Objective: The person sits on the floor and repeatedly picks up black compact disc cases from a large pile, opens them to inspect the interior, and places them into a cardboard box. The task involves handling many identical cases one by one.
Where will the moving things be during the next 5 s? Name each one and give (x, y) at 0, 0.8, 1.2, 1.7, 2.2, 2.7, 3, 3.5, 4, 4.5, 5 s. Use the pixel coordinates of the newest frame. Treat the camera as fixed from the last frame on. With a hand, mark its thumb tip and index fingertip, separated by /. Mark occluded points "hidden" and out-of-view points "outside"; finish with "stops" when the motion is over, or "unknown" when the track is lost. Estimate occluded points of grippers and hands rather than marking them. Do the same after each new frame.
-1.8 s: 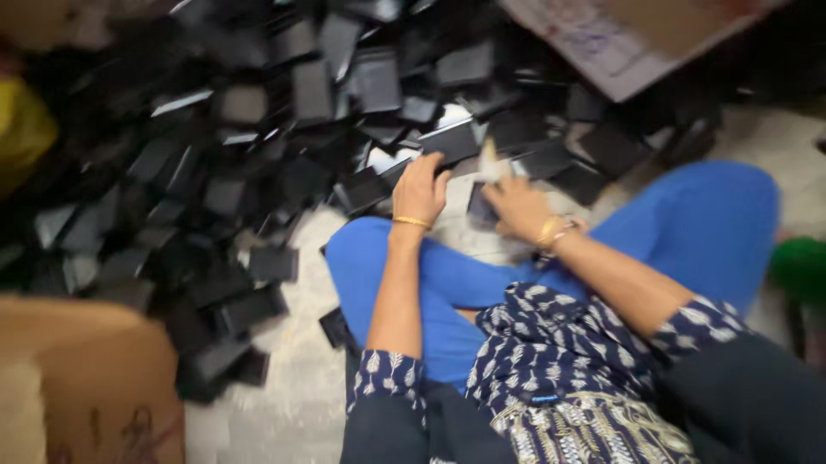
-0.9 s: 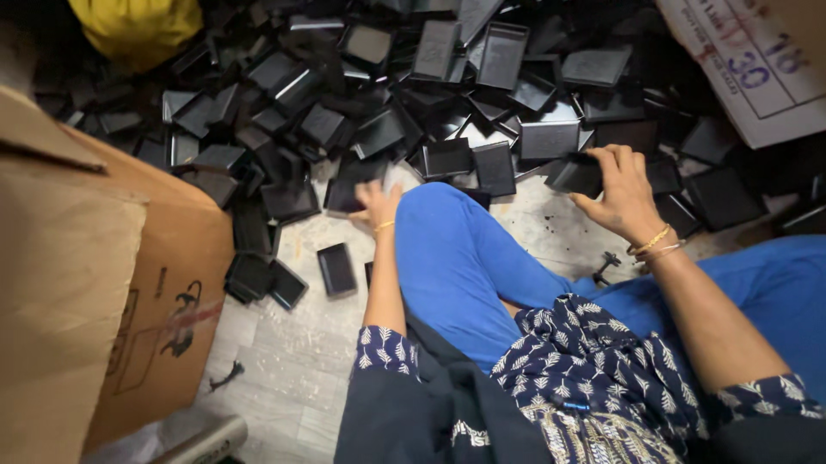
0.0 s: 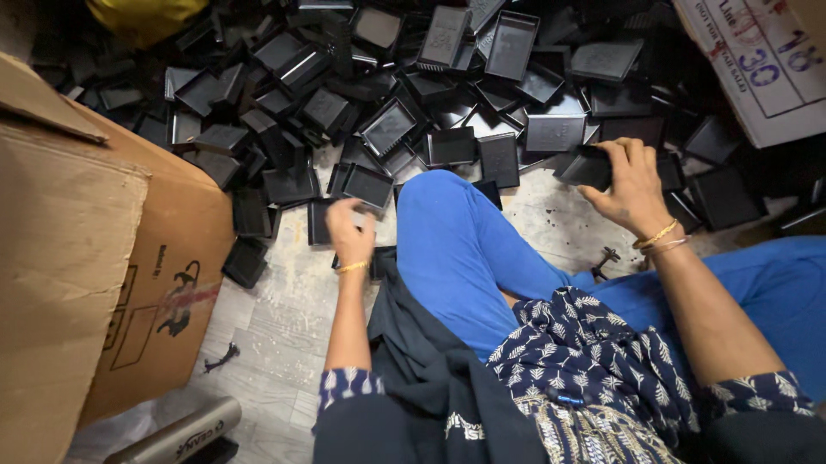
black plastic case half: (585, 169) (571, 171) (565, 174) (556, 182) (552, 184) (549, 187) (554, 180) (582, 162) (584, 163) (594, 162) (584, 170)
black plastic case half: hidden hidden hidden hidden hidden hidden (435, 104) (556, 156) (564, 160) (568, 150) (550, 147)
left hand: (372, 219)/(359, 199) (397, 175)/(394, 161) (380, 117)/(377, 110) (467, 142)/(458, 105) (339, 156)/(308, 142) (360, 134)/(347, 132) (429, 113)/(418, 107) (565, 184)/(565, 160) (554, 205)/(569, 142) (538, 179)/(563, 142) (527, 152)/(543, 133)
right hand: (582, 192)/(598, 146) (569, 195)/(585, 148) (564, 199)/(578, 155) (557, 205)/(567, 162) (552, 207)/(563, 166) (549, 209)/(558, 167) (553, 202)/(565, 159) (568, 187)/(593, 129) (596, 172)/(613, 119) (624, 158)/(622, 117) (617, 168)/(606, 121)

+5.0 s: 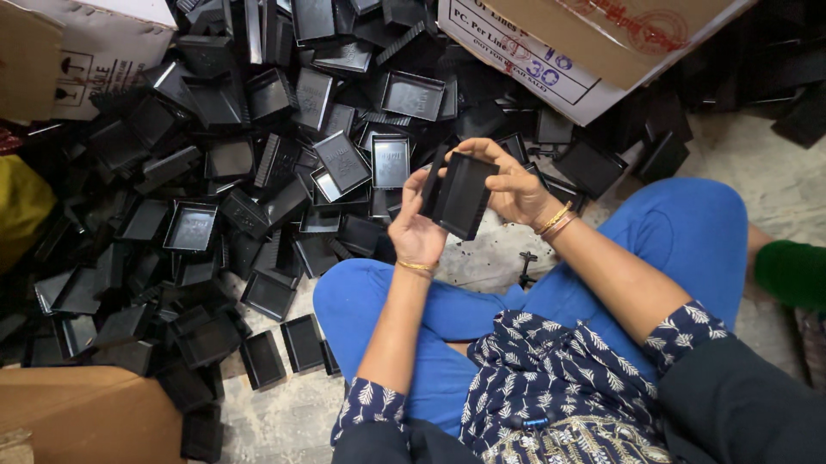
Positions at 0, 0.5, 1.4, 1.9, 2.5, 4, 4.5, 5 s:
black plastic case half: (466, 196) (461, 187) (498, 93) hidden hidden hidden hidden hidden
black plastic case half: (432, 183) (451, 187) (491, 93) hidden hidden hidden hidden hidden
black plastic case half: hidden hidden hidden (503, 155) (499, 177) hidden hidden hidden
black plastic case half: hidden hidden hidden (381, 199) (399, 167) hidden hidden hidden
left hand: (414, 197)/(421, 173) (460, 210)/(454, 179) (397, 185)/(373, 165) (399, 188)/(377, 172) (415, 176)/(387, 149) (417, 172)/(406, 157) (455, 201)/(450, 168) (412, 152)/(383, 129)
right hand: (489, 183)/(462, 146) (472, 182)/(465, 145) (581, 103)/(569, 87) (492, 204)/(455, 168) (511, 195)/(503, 140) unknown

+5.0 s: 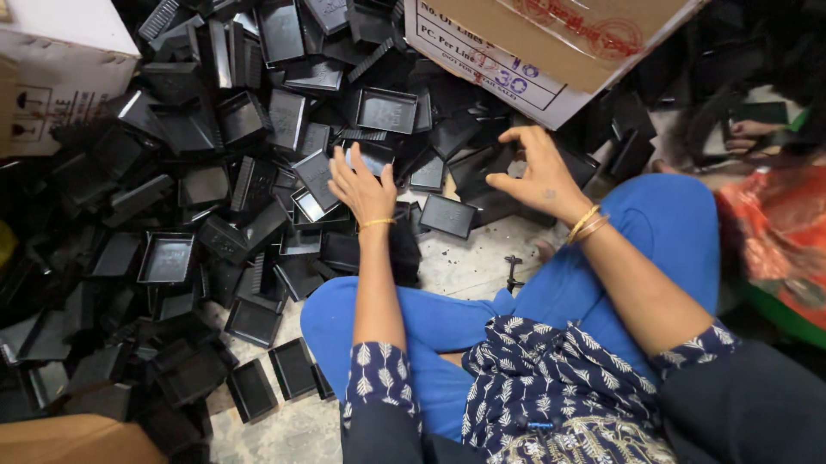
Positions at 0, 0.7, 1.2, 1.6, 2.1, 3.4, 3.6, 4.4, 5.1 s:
black plastic case half: (488, 174) (462, 173) (470, 168) (449, 222) (437, 217) (433, 180) (517, 37) hidden hidden
black plastic case half: hidden (302, 185) (349, 175) (406, 253) (431, 223) (435, 189) (517, 43) hidden hidden
black plastic case half: (448, 217) (448, 217) (448, 217) (448, 217) (448, 217) (448, 217) (448, 217) (462, 202) (453, 184)
black plastic case half: hidden hidden hidden hidden hidden hidden hidden (292, 182) (315, 175)
left hand: (390, 167)/(359, 146) (342, 152)/(332, 130) (354, 172)/(341, 165) (374, 220)/(379, 217) (434, 212)/(422, 196) (411, 215)/(396, 195) (377, 203)/(351, 183) (310, 178)/(291, 188) (300, 201)/(273, 186)
right hand: (491, 182)/(504, 139) (463, 187)/(468, 140) (467, 178)/(477, 125) (444, 187)/(422, 168) (443, 177)/(430, 160) (460, 171)/(454, 148) (529, 101)/(533, 79) (466, 229)/(465, 193) (471, 184)/(444, 146)

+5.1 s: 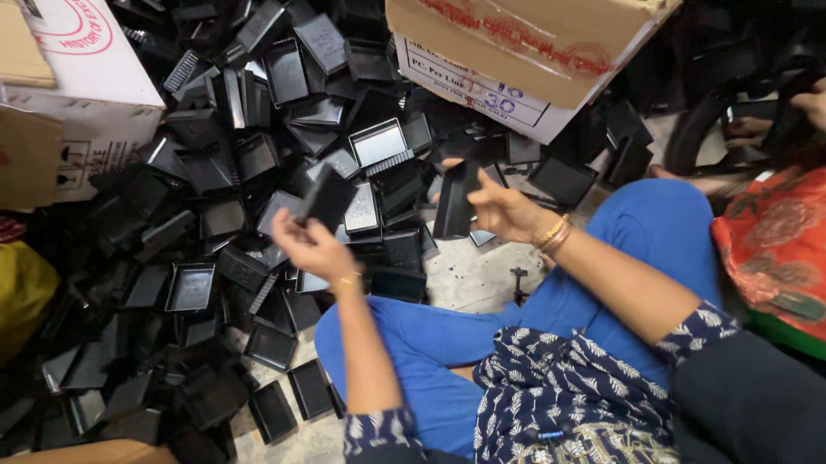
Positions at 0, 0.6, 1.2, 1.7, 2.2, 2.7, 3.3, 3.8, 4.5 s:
black plastic case half: (456, 200) (435, 205) (432, 211) (420, 201) hidden hidden hidden hidden hidden
black plastic case half: (327, 200) (425, 220) (426, 218) (424, 209) hidden hidden hidden hidden hidden
black plastic case half: hidden hidden hidden hidden hidden hidden (307, 229) (305, 205) (278, 213)
black plastic case half: hidden hidden hidden hidden hidden hidden hidden (487, 196) (468, 201)
left hand: (313, 225)/(288, 213) (445, 234)/(422, 205) (453, 243)/(416, 207) (415, 217)/(397, 204) (327, 215)/(321, 205) (340, 212)/(334, 213) (351, 206)/(339, 204) (304, 209)/(283, 205) (261, 240)/(270, 192)
right hand: (472, 198)/(445, 164) (447, 215)/(431, 171) (446, 211)/(431, 167) (442, 211)/(436, 165) (589, 53)/outside (458, 202)/(447, 169) (474, 206)/(456, 163) unknown

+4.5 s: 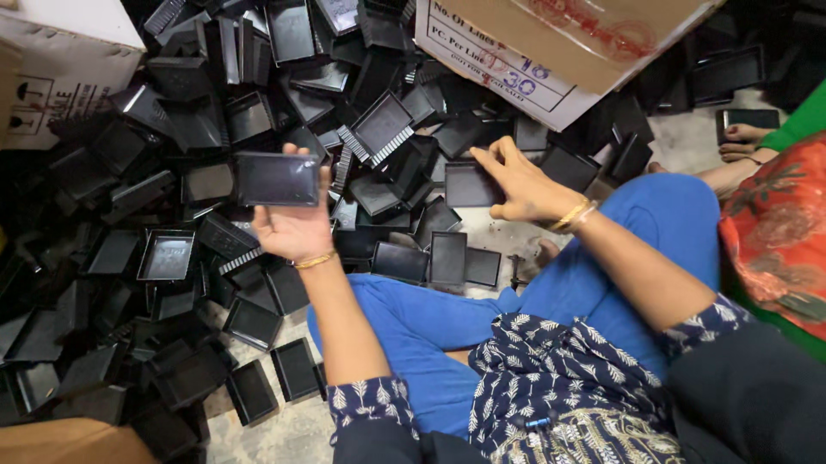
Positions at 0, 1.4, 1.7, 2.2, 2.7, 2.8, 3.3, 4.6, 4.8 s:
black plastic case half: (276, 179) (446, 182) hidden hidden hidden hidden hidden hidden hidden
black plastic case half: (472, 184) (450, 178) hidden hidden hidden hidden hidden hidden hidden
black plastic case half: hidden hidden (304, 147) (304, 151) (305, 173) (329, 197) (417, 197) hidden hidden
black plastic case half: hidden hidden hidden (412, 171) (434, 176) (435, 177) (436, 195) hidden hidden
left hand: (256, 206)/(268, 156) (435, 202)/(421, 178) (335, 173)/(323, 157) (338, 169)/(318, 166) (325, 177)/(301, 162) (337, 188)/(307, 163) (440, 224)/(388, 160) (303, 185)/(267, 174) (306, 203)/(272, 182)
right hand: (494, 213)/(475, 150) (470, 186)/(455, 149) (625, 16)/outside (437, 228)/(411, 192) (449, 217)/(461, 178) (442, 212)/(464, 175) (449, 228)/(429, 159) (534, 54)/(564, 15) (445, 208)/(426, 183)

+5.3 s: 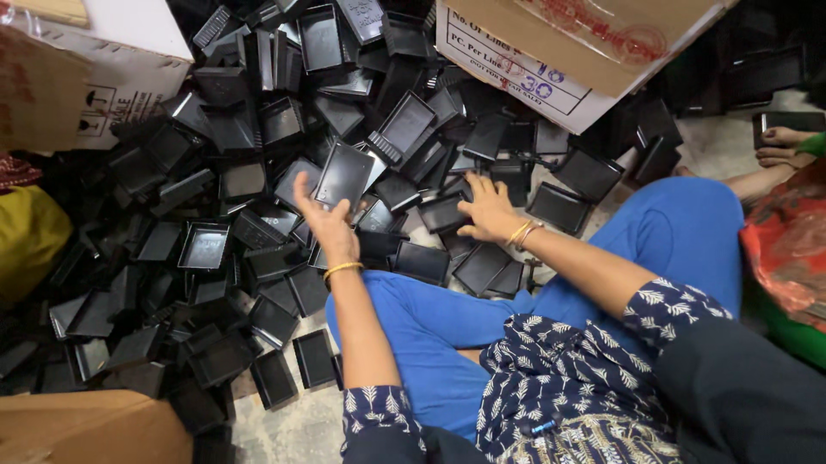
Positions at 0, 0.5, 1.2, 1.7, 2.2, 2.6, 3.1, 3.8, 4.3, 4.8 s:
black plastic case half: (343, 178) (375, 193) (428, 184) (433, 184) (438, 187) (436, 183) (460, 126) hidden hidden hidden
black plastic case half: (445, 211) (451, 220) (435, 191) (438, 192) (441, 194) (439, 191) (465, 132) hidden hidden hidden
left hand: (347, 203)/(309, 176) (335, 196)/(336, 178) (425, 212)/(416, 186) (431, 212)/(422, 186) (446, 207)/(412, 170) (436, 205)/(388, 165) (389, 193)/(371, 175) (367, 200)/(351, 190) (346, 192)/(326, 186) (357, 217)/(344, 212)
right hand: (461, 237)/(464, 213) (474, 240)/(470, 227) (458, 198)/(451, 146) (461, 199)/(450, 140) (456, 202)/(452, 148) (457, 189)/(453, 164) (530, 118)/(523, 100) (457, 231)/(461, 205) (473, 199)/(476, 161) (466, 195)/(469, 150)

